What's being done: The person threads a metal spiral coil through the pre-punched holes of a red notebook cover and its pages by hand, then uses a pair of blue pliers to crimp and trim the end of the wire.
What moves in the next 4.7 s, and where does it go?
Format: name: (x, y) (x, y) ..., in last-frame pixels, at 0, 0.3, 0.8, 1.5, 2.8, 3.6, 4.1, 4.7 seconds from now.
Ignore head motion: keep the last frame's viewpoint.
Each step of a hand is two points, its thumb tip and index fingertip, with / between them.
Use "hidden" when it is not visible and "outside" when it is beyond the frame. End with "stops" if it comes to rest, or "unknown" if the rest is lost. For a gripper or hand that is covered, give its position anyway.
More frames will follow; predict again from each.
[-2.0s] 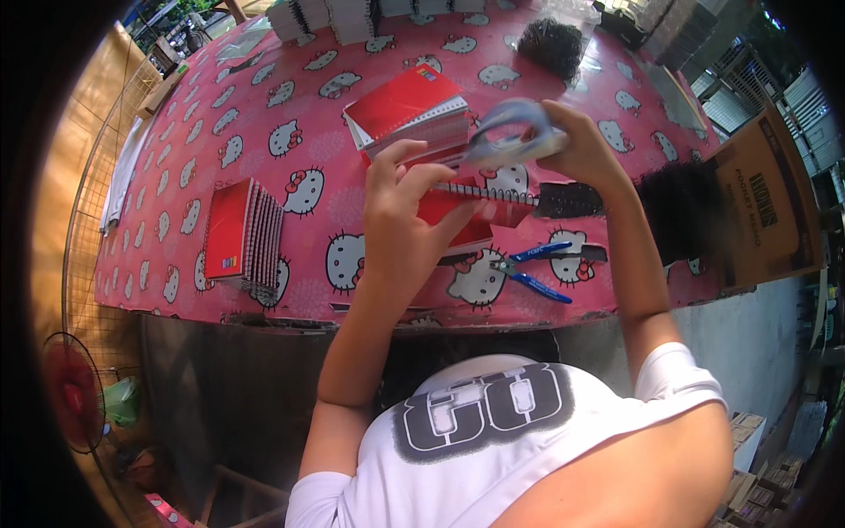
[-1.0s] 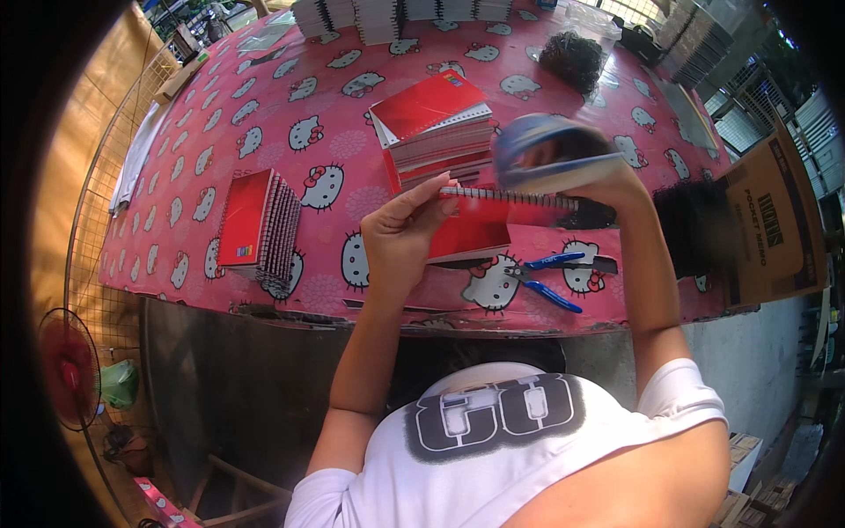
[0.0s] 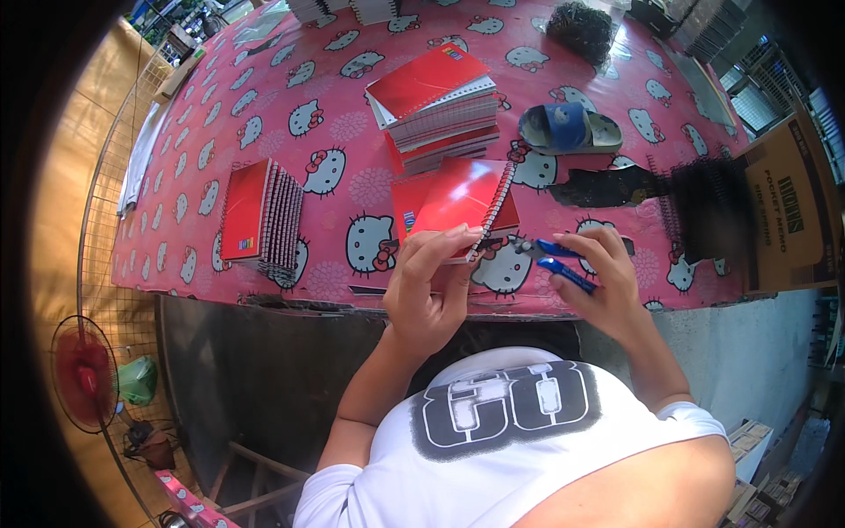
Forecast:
blue-handled pliers: (552, 259) (528, 276) (565, 243) (566, 250) stops
red notebook: (462, 206) (464, 207) (404, 192) (248, 209) (240, 207) stops
red notebook: (412, 209) (412, 209) (412, 209) (412, 209) (471, 201) (463, 193) (453, 195) (453, 197)
black spiral coil: (495, 207) (499, 207) (407, 182) hidden hidden hidden hidden hidden
black spiral coil: hidden hidden hidden hidden (636, 182) (566, 196) (554, 195) (554, 203)
left hand: (469, 257)/(455, 231) (474, 261)/(467, 232) (349, 227)/(326, 205) (270, 152)/(279, 142) (469, 179)/(468, 160) (494, 194)/(486, 178) (490, 204)/(489, 182) (491, 207)/(491, 186)
right hand: (554, 284)/(562, 233) (535, 305)/(539, 243) (563, 269)/(569, 231) (570, 268)/(584, 225) (634, 190)/(632, 171) (545, 201)/(538, 180) (521, 200)/(525, 179) (516, 200)/(522, 185)

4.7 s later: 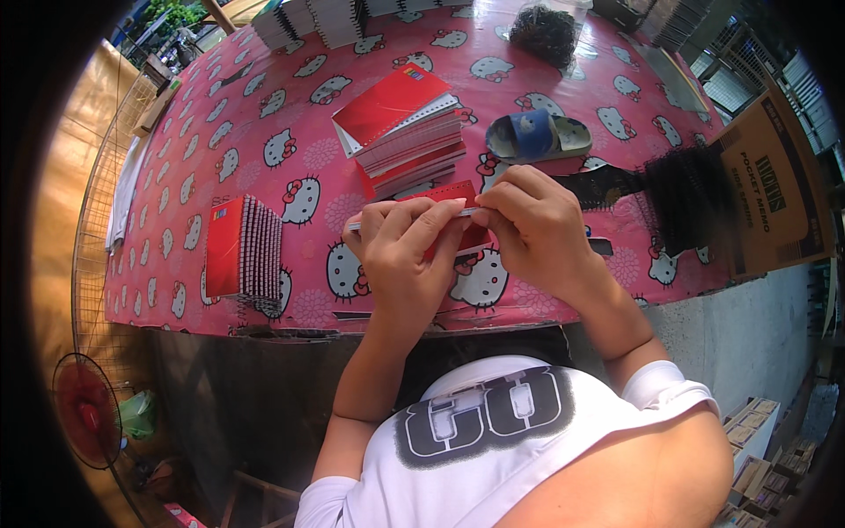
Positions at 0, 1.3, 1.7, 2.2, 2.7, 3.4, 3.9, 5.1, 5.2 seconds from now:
blue slide sandal: (537, 137) (538, 150) (533, 127) (555, 104) (538, 133) stops
blue-handled pliers: (547, 257) (547, 257) (547, 257) (547, 257) (538, 255) (521, 253) (532, 271) stops
red notebook: (422, 218) (470, 209) (464, 204) (458, 207) (414, 217) (266, 212) (228, 246) (217, 247) (217, 247)
red notebook: hidden (445, 244) (445, 244) (445, 244) (445, 244) (445, 244) (445, 244) (430, 215) (431, 214)
black spiral coil: (520, 214) (493, 200) (471, 185) (468, 190) (444, 214) (221, 199) hidden hidden hidden
left hand: (459, 224)/(457, 204) (459, 200)/(429, 177) (421, 200)/(402, 180) (417, 218)/(398, 198) (445, 261)/(432, 250) (217, 259)/(220, 288) (200, 275)/(189, 270) (454, 212)/(439, 197) (454, 212)/(439, 200)
right hand: (483, 215)/(486, 200) (528, 175)/(509, 138) (502, 171)/(484, 135) (558, 141)/(566, 113) (540, 283)/(540, 241) (529, 274)/(528, 239) (622, 181)/(639, 168) (511, 200)/(505, 177) (506, 204)/(499, 184)

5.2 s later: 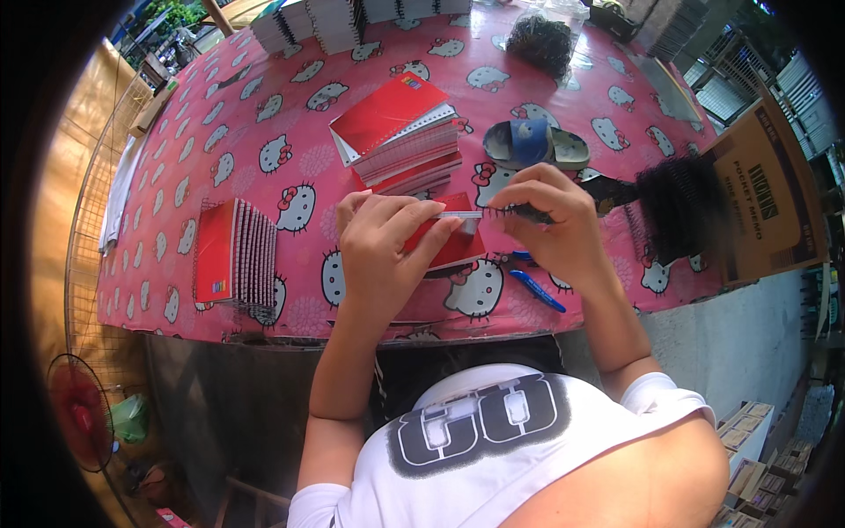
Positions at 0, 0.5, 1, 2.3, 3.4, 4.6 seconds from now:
blue slide sandal: (535, 144) (535, 144) (535, 144) (530, 138) (548, 157) (548, 157)
red notebook: (429, 224) (419, 220) (421, 222) (463, 221) (422, 226) (212, 253)
black spiral coil: (522, 213) (511, 211) (515, 215) (472, 209) (457, 223) hidden
left hand: (452, 223)/(437, 210) (450, 226)/(440, 204) (459, 226)/(451, 205) (433, 211)/(417, 186) (446, 279)/(452, 263) (214, 189)/(220, 185)
right hand: (503, 215)/(496, 196) (477, 214)/(483, 202) (480, 212)/(492, 206) (528, 177)/(511, 139) (535, 291)/(541, 253) (573, 224)/(583, 193)

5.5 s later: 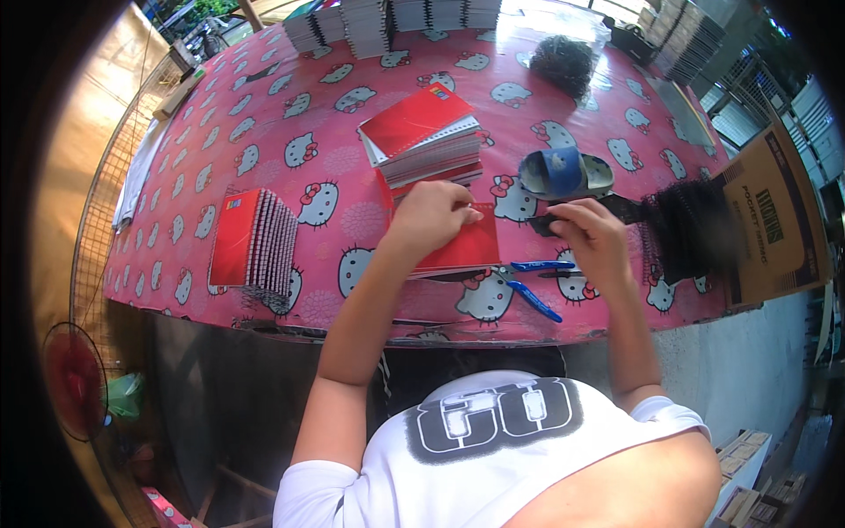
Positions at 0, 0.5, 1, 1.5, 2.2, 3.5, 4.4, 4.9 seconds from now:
blue slide sandal: (565, 174) (565, 174) (565, 174) (565, 174) (567, 173) (504, 179) (571, 178) (571, 178)
red notebook: (456, 238) (438, 234) (436, 238) (450, 231) (457, 232) (481, 235) (437, 233) (438, 231)
black spiral coil: (568, 222) (541, 229) (531, 238) (541, 239) (563, 245) (493, 223) (463, 230) (465, 233)
left hand: (469, 213)/(467, 200) (475, 235)/(473, 220) (471, 246)/(468, 224) (484, 238)/(480, 218) (494, 241)/(492, 223) (433, 225)/(425, 195) (459, 272)/(448, 261) (454, 273)/(450, 260)
right hand: (558, 222)/(556, 206) (515, 234)/(519, 215) (503, 246)/(501, 219) (510, 239)/(514, 218) (582, 186)/(581, 160) (519, 189)/(516, 160) (539, 298)/(550, 263) (533, 318)/(533, 268)

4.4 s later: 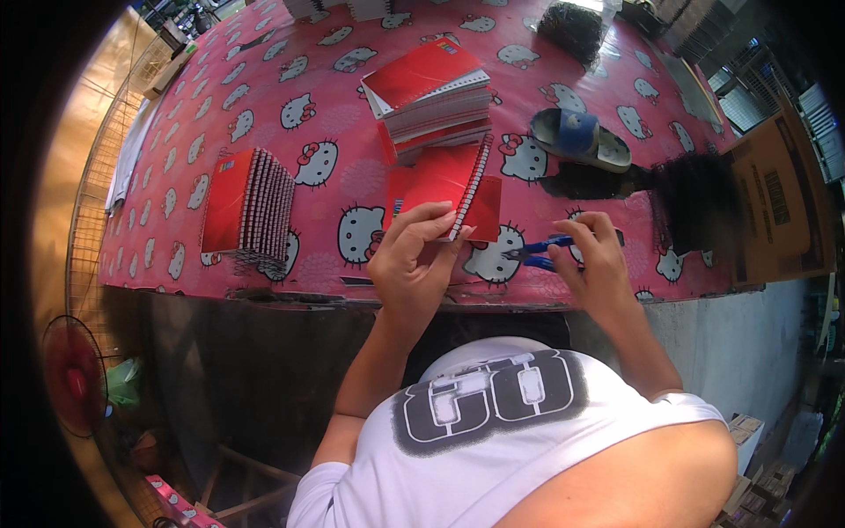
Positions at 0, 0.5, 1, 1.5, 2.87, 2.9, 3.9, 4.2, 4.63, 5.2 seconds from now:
blue-handled pliers: (541, 252) (544, 255) (522, 259) (536, 244) (579, 238) stops
red notebook: (442, 189) (442, 188) (442, 191) (402, 182) (222, 202) stops
red notebook: (482, 214) (482, 214) (482, 214) (482, 214) (472, 202) (476, 198) (466, 183) (465, 184) (446, 182) (451, 187)
black spiral coil: (471, 185) (472, 188) (474, 189) (386, 157) hidden hidden hidden hidden hidden hidden
left hand: (466, 229)/(454, 217) (461, 231)/(456, 217) (456, 236)/(456, 220) (325, 209)/(311, 226) (457, 176)/(456, 166) (458, 173)/(457, 163) (484, 187)/(476, 172) (479, 190)/(474, 169) (471, 193)/(469, 170) (482, 199)/(479, 177)
right hand: (548, 260)/(560, 224) (544, 280)/(545, 227) (520, 289)/(518, 231) (541, 261)/(528, 226) (650, 191)/(651, 179) (651, 190)/(651, 179) (546, 191)/(528, 173) (522, 198)/(523, 170) (500, 192)/(507, 168) (507, 190)/(516, 183)

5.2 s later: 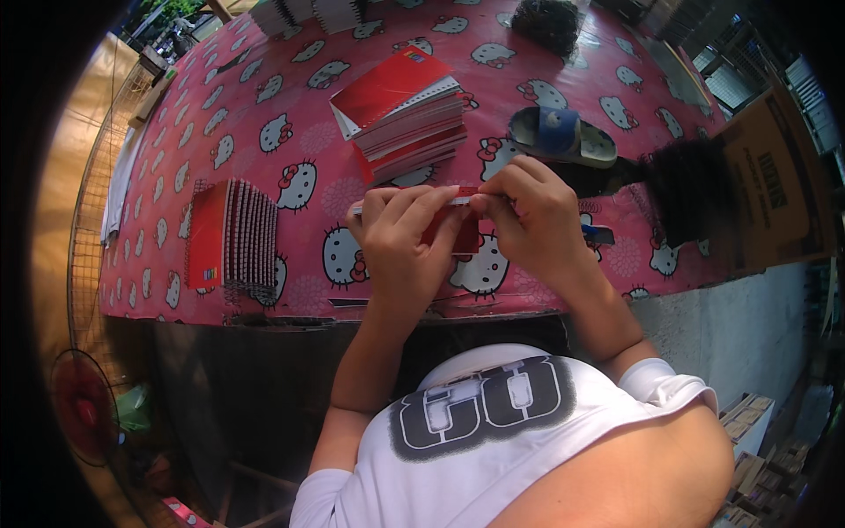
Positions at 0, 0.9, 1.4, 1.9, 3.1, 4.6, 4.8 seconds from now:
blue slide sandal: (561, 137) (531, 156) (505, 125) (528, 131) (454, 149) (548, 132) (548, 132)
blue-handled pliers: (586, 232) (586, 232) (586, 232) (586, 232) (586, 232) (527, 246) (487, 253)
red notebook: (420, 210) (450, 210) (461, 204) (458, 206) (455, 210) (418, 196) (414, 194)
black spiral coil: (512, 205) (519, 207) (499, 170) (484, 188) (482, 194) (428, 183) (423, 181)
left hand: (460, 213)/(454, 191) (476, 212)/(457, 177) (443, 191)/(423, 168) (420, 198)/(404, 170) (411, 198)/(399, 169) (423, 213)/(393, 217) (427, 211)/(398, 223)
right hand: (484, 202)/(493, 194) (535, 186)/(520, 149) (521, 157)/(507, 126) (497, 167)/(479, 133) (473, 174)/(447, 130) (523, 273)/(527, 219) (491, 279)/(493, 220)

